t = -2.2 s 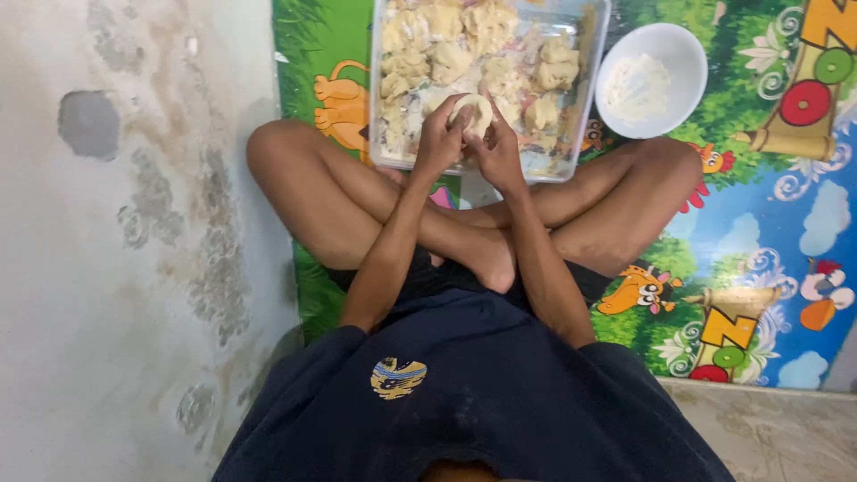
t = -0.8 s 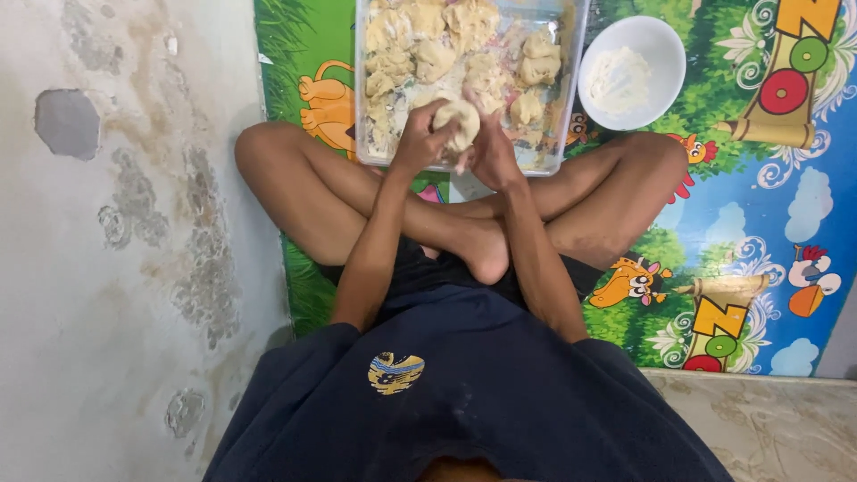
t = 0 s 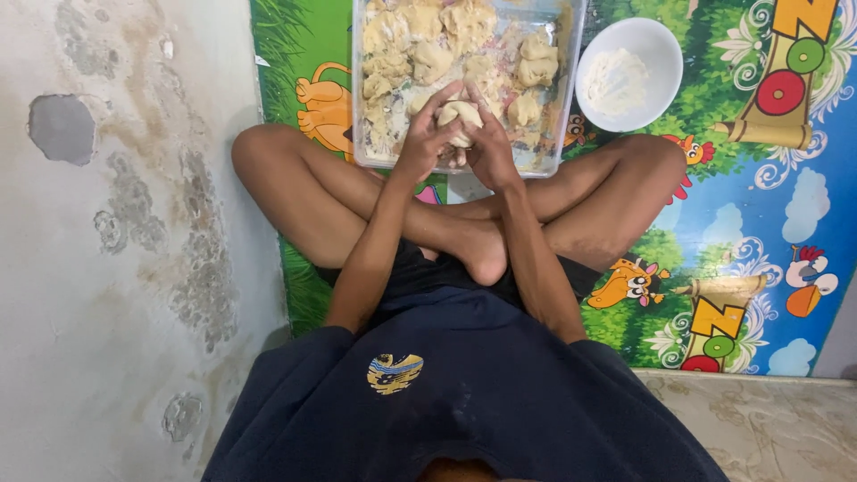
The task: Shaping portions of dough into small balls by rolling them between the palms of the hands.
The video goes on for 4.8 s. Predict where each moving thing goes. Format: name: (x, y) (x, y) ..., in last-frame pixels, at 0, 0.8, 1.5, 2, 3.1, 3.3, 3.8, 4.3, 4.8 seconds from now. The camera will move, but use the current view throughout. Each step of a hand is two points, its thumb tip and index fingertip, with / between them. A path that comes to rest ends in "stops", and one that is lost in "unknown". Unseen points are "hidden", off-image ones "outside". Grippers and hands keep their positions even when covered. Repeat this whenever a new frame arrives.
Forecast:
pale dough ball: (459, 122) (473, 122) (482, 117) (452, 114) (452, 116) (457, 112) (454, 125) (464, 124) (453, 128)
left hand: (462, 122)/(459, 85) (474, 132)/(461, 86) (464, 134)/(471, 99) (451, 105)/(454, 113) (456, 120)/(460, 113) (457, 116)/(456, 108) (444, 98)/(461, 116) (466, 118)/(475, 109) (455, 133)/(456, 106)
right hand: (463, 121)/(468, 83) (470, 118)/(463, 133) (484, 107)/(480, 100) (463, 133)/(463, 108) (457, 128)/(458, 93) (458, 125)/(463, 91) (465, 122)/(458, 100) (469, 116)/(458, 95) (486, 116)/(453, 93)

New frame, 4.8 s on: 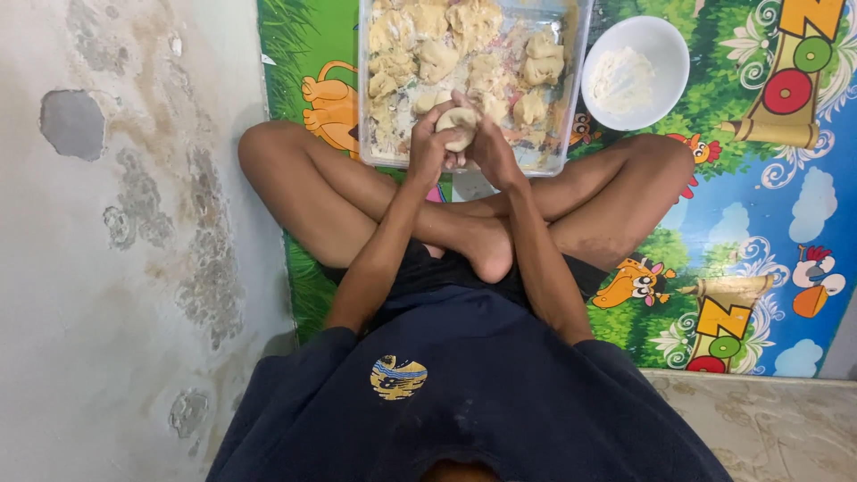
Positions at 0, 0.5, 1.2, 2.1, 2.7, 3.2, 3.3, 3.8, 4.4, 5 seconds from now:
pale dough ball: (457, 127) (461, 130) (452, 124) (450, 119) (468, 121) (468, 126) (471, 128) (461, 128) (454, 113) (476, 124)
left hand: (459, 132)/(460, 106) (465, 135)/(471, 106) (453, 111)/(459, 101) (451, 113)/(450, 96) (470, 115)/(479, 94) (450, 117)/(472, 114) (454, 113)/(483, 108) (466, 118)/(483, 99) (443, 96)/(457, 83) (490, 134)/(490, 86)
right hand: (489, 115)/(456, 92) (488, 110)/(460, 97) (456, 131)/(462, 85) (455, 133)/(450, 108) (467, 118)/(456, 138) (463, 129)/(456, 132) (470, 123)/(465, 132) (480, 117)/(453, 118) (482, 117)/(454, 114) (467, 118)/(466, 126)

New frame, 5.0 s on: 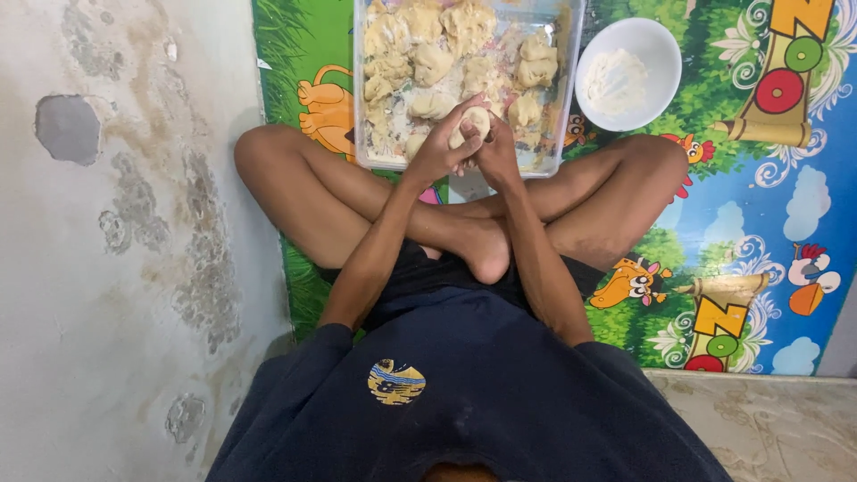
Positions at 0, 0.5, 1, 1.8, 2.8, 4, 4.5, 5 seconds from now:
pale dough ball: (471, 126) (456, 128) (445, 118) (461, 116) (436, 125) (431, 82) (420, 103) (402, 122)
left hand: (485, 136)/(484, 88) (444, 104)/(469, 111) (435, 106)/(447, 93) (468, 126)/(451, 72) (429, 86)/(436, 115) (424, 100)/(429, 80) (437, 103)/(428, 88) (425, 125)/(405, 115)
right hand: (462, 120)/(461, 129) (453, 129)/(453, 115) (451, 132)/(447, 126) (490, 120)/(463, 116) (455, 123)/(451, 168) (480, 119)/(476, 135) (485, 115)/(482, 112) (484, 118)/(481, 109)

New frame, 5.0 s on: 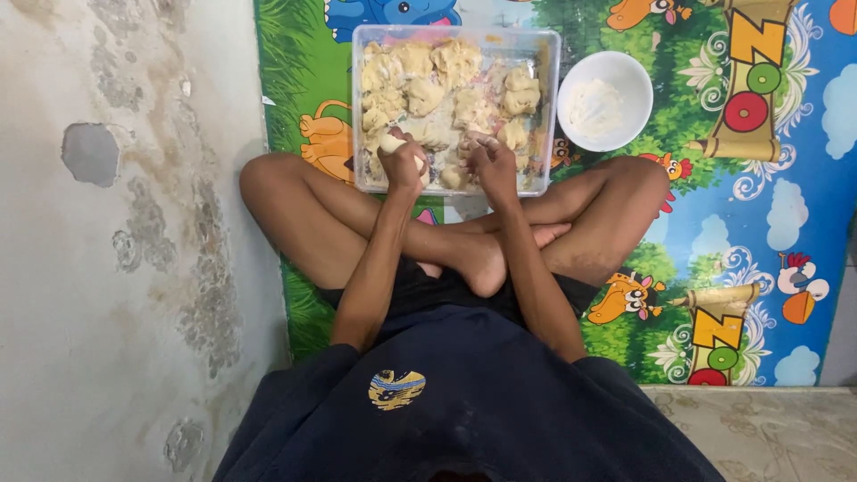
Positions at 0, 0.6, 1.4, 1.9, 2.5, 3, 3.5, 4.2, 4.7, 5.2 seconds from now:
pale dough ball: (400, 151) (459, 135) (438, 141) (428, 153) (478, 150) (493, 154) (417, 157) (403, 168) (495, 159) (489, 158)
left hand: (423, 153)/(403, 145) (433, 143)/(444, 118) (450, 142)/(449, 123) (435, 126)/(424, 126) (484, 174)/(473, 147) (488, 181)/(489, 155) (407, 133)/(413, 129) (392, 138)/(393, 148) (425, 158)/(468, 130) (469, 176)/(474, 144)
right hand: (477, 145)/(474, 138) (472, 145)/(474, 120) (441, 174)/(444, 144) (454, 160)/(463, 127) (473, 140)/(467, 132) (526, 126)/(481, 131) (452, 164)/(444, 153) (473, 151)/(464, 145) (489, 146)/(485, 136) (483, 137)/(477, 154)

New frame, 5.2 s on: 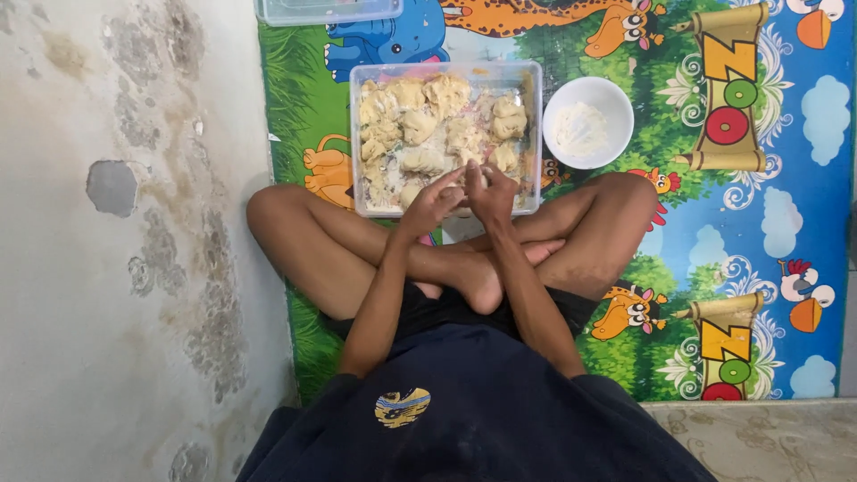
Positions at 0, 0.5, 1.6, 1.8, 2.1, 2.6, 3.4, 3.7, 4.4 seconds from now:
pale dough ball: (479, 179) (493, 163) (459, 171) (467, 192) (469, 188) (478, 207) (472, 216) (465, 202) (487, 165)
left hand: (461, 197)/(464, 167) (445, 197)/(432, 152) (443, 181)/(433, 149) (419, 200)/(451, 144) (456, 197)/(437, 155) (462, 227)/(452, 158) (451, 201)/(469, 152) (444, 172)/(456, 212) (453, 216)/(452, 137)
right hand: (472, 160)/(468, 176) (486, 157)/(490, 138) (485, 192)/(482, 117) (466, 163)/(502, 99) (483, 169)/(478, 115) (480, 176)/(489, 117) (476, 195)/(513, 133) (490, 183)/(496, 133) (475, 149)/(478, 129)

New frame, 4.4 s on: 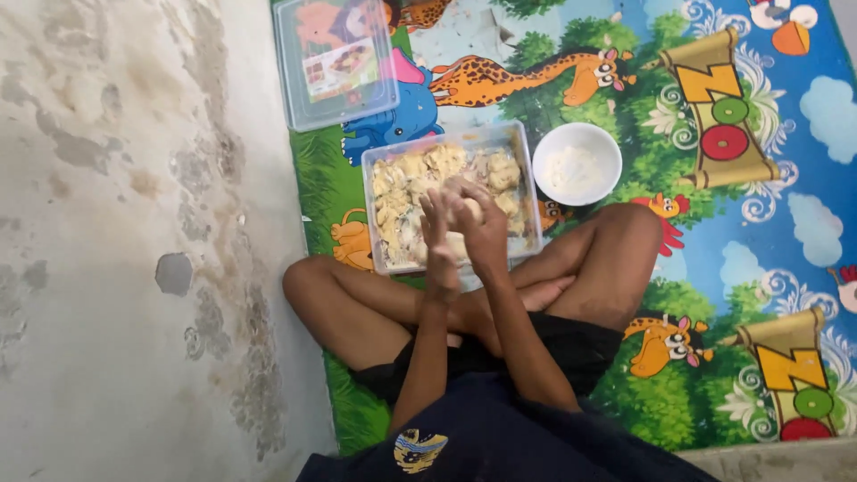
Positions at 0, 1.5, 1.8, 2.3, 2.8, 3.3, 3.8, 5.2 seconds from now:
pale dough ball: (470, 212) (417, 254) (463, 227) (515, 221) (429, 240) (443, 210) (510, 227) (501, 234)
left hand: (439, 258)/(436, 193) (431, 230)/(424, 247) (447, 264)/(435, 198) (493, 253)/(486, 218) (401, 222)/(426, 225) (407, 236)/(418, 197) (443, 236)/(450, 217) (442, 242)/(437, 206)
right hand: (455, 200)/(458, 183) (455, 225)/(446, 198) (475, 199)/(457, 178) (551, 186)/(524, 223) (441, 248)/(425, 220) (423, 201)/(449, 186) (522, 196)/(517, 225) (544, 191)/(518, 227)

